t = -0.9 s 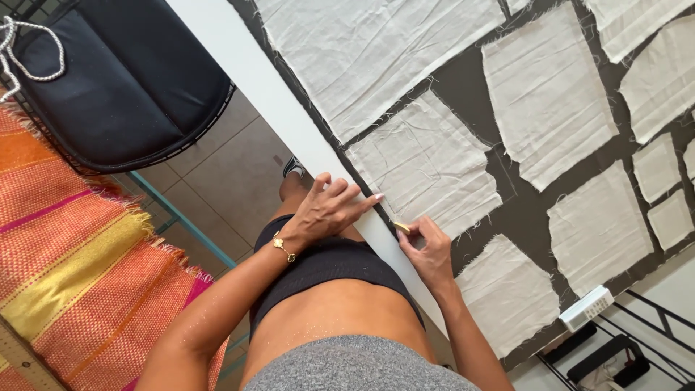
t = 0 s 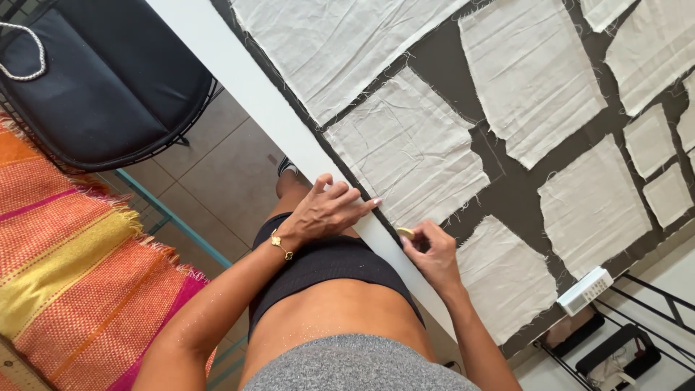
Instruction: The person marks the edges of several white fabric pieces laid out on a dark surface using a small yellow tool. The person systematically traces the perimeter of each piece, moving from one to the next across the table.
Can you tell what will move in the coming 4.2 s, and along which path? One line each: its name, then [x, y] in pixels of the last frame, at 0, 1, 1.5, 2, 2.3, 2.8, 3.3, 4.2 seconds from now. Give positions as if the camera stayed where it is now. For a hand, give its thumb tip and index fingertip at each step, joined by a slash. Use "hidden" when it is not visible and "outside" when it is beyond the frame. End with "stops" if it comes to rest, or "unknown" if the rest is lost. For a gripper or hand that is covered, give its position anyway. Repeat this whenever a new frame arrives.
yellow tailor's chalk: [405, 231] [420, 247] [458, 243] [542, 188] [526, 131] [538, 133] [571, 137] hidden
medium white fabric pattern piece: [532, 74] [532, 74] [532, 74] [532, 74] [532, 74] [535, 67] [515, 78] [514, 81]
left hand: [366, 210]/[374, 202] [393, 245]/[403, 236] [402, 253]/[409, 241] [441, 63]/[449, 34] [466, 36]/outside [460, 24]/[489, 8] [449, 4]/outside outside
right hand: [401, 237]/[410, 238] [416, 254]/[423, 253] [452, 248]/[459, 249] [537, 189]/[541, 188] [521, 124]/[519, 127] [534, 127]/[533, 131] [567, 132]/[569, 136] [592, 115]/[598, 118]

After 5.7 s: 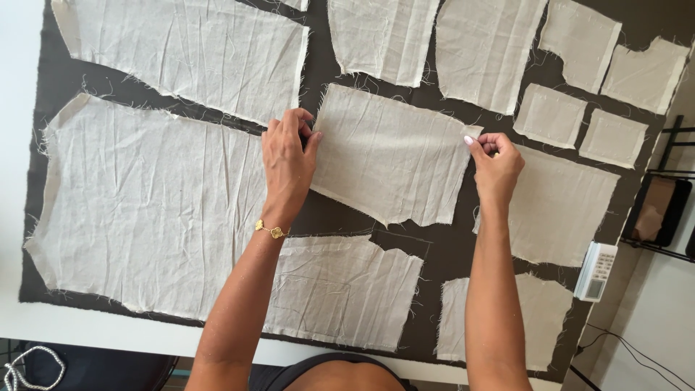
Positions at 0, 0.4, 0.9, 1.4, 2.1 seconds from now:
yellow tailor's chalk: [495, 153] [488, 150] [478, 146] [279, 170] [271, 176]
medium white fabric pattern piece: [391, 155] [396, 153] [383, 155] [378, 149] [378, 149]
left hand: [317, 138]/[310, 121] [317, 136]/[309, 121] [370, 203]/[370, 167] [347, 209]/[343, 184] [345, 209]/[340, 181]
right hand: [472, 142]/[479, 144] [474, 139]/[479, 142] [482, 152]/[499, 128] [279, 173]/[271, 168] [275, 168]/[269, 176]

